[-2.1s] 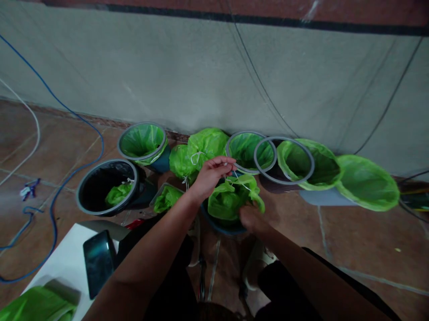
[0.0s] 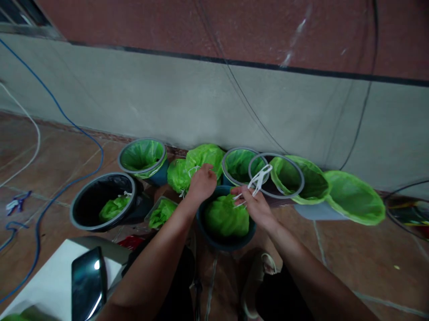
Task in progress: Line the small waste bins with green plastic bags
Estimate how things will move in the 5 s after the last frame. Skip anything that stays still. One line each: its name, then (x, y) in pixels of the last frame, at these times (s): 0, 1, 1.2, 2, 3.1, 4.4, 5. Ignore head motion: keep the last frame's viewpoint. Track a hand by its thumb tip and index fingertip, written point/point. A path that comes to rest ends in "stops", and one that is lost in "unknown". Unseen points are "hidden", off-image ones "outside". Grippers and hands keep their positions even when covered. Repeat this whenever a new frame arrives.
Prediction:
filled green drawstring bag: (226, 217) (231, 214) (231, 214) (234, 221) (232, 221) stops
left hand: (219, 176)/(222, 169) (233, 182)/(236, 187) (238, 178)/(239, 184) (249, 204)/(250, 213) (239, 203)/(239, 208) (234, 200)/(235, 202) (236, 196)/(237, 198)
right hand: (241, 186)/(233, 194) (258, 182)/(252, 192) (260, 181)/(253, 185) (247, 191)/(248, 179) (240, 199)/(239, 200) (234, 205)/(234, 207) (235, 205)/(237, 209)

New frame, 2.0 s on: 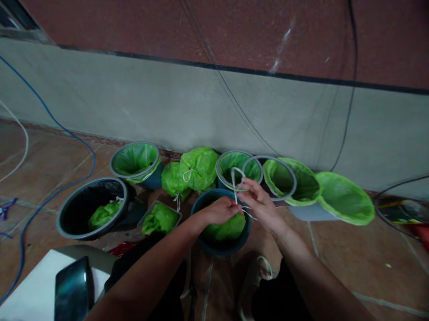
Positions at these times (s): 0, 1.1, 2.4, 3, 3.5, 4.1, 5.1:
left hand: (242, 208)/(242, 217) (231, 207)/(231, 212) (226, 204)/(228, 206) (228, 200)/(229, 202) (233, 199)/(233, 203) (221, 199)/(218, 204) (239, 202)/(235, 206)
right hand: (239, 195)/(240, 183) (232, 203)/(231, 204) (227, 209)/(226, 212) (227, 209)/(229, 213) (234, 199)/(232, 202) (237, 200)/(241, 209) (249, 183)/(242, 181)

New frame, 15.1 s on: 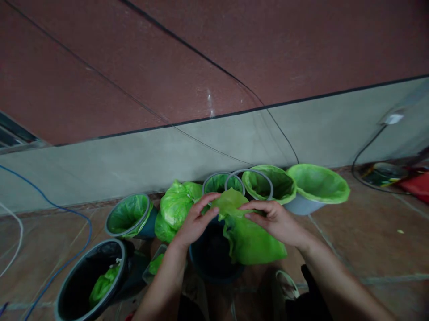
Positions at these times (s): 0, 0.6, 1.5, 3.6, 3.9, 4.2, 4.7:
empty green plastic bag: (249, 232) (247, 233) (201, 214) (207, 214) (213, 213) (217, 224) (231, 232)
left hand: (219, 209)/(221, 196) (208, 208)/(216, 197) (161, 188)/(163, 193) unknown
right hand: (244, 215)/(236, 211) (254, 217)/(247, 202) (249, 214)/(248, 189) (274, 183)/(279, 183) (282, 183)/(286, 184) (246, 199)/(246, 188) (234, 201)/(232, 202)

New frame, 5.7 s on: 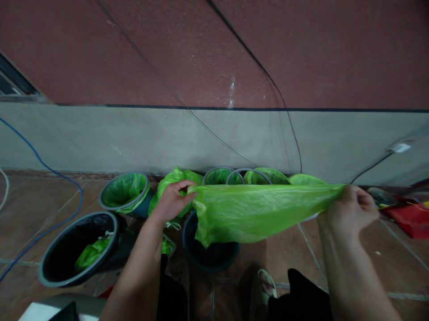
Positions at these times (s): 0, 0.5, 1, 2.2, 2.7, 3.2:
empty green plastic bag: (255, 212) (250, 208) (255, 208) (234, 200) (234, 211) (248, 204)
left hand: (199, 193)/(199, 189) (181, 185)/(184, 192) (190, 186)/(188, 172) (164, 173)/(161, 174) (222, 196)/(222, 187) (225, 206)/(231, 199)
right hand: (346, 189)/(346, 193) (327, 186)/(331, 192) (323, 187)/(328, 193) (309, 185)/(312, 187) (234, 200)/(233, 190) (269, 186)/(265, 190)

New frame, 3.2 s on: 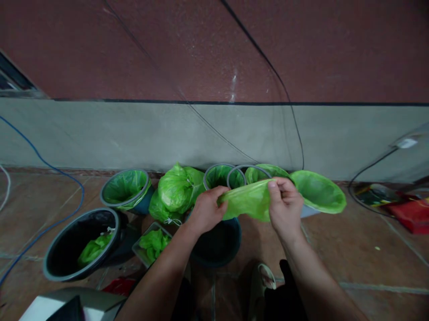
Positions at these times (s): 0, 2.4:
empty green plastic bag: (249, 200) (271, 197)
left hand: (226, 202)/(232, 195) (201, 188)/(201, 191)
right hand: (271, 182)/(267, 186) (349, 186)/(353, 190)

